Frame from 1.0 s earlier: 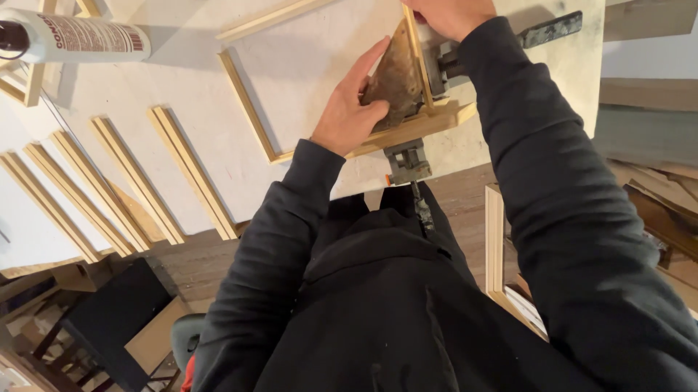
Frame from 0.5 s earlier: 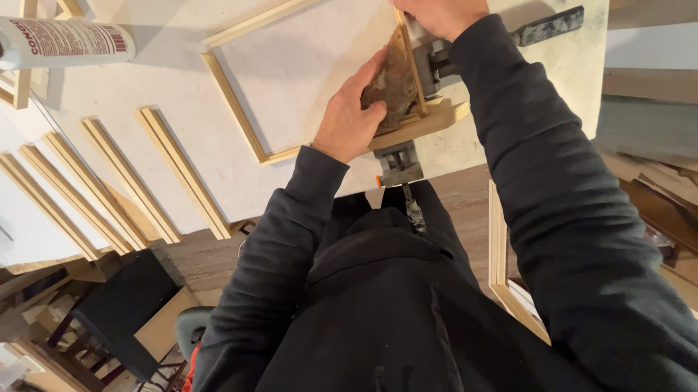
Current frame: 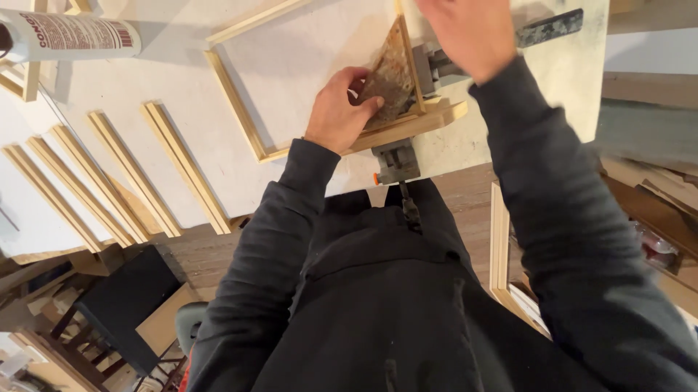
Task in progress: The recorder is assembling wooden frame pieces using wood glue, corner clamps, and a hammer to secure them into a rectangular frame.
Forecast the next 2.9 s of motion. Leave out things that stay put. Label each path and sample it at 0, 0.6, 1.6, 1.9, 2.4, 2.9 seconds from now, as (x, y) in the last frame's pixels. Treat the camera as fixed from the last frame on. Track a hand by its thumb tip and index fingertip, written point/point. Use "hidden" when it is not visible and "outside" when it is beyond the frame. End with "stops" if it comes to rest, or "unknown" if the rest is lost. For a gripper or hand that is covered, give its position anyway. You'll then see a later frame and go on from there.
left hand: (378, 101)/(368, 70) (404, 117)/(376, 67) (405, 125)/(377, 72) (408, 124)/(378, 73) stops

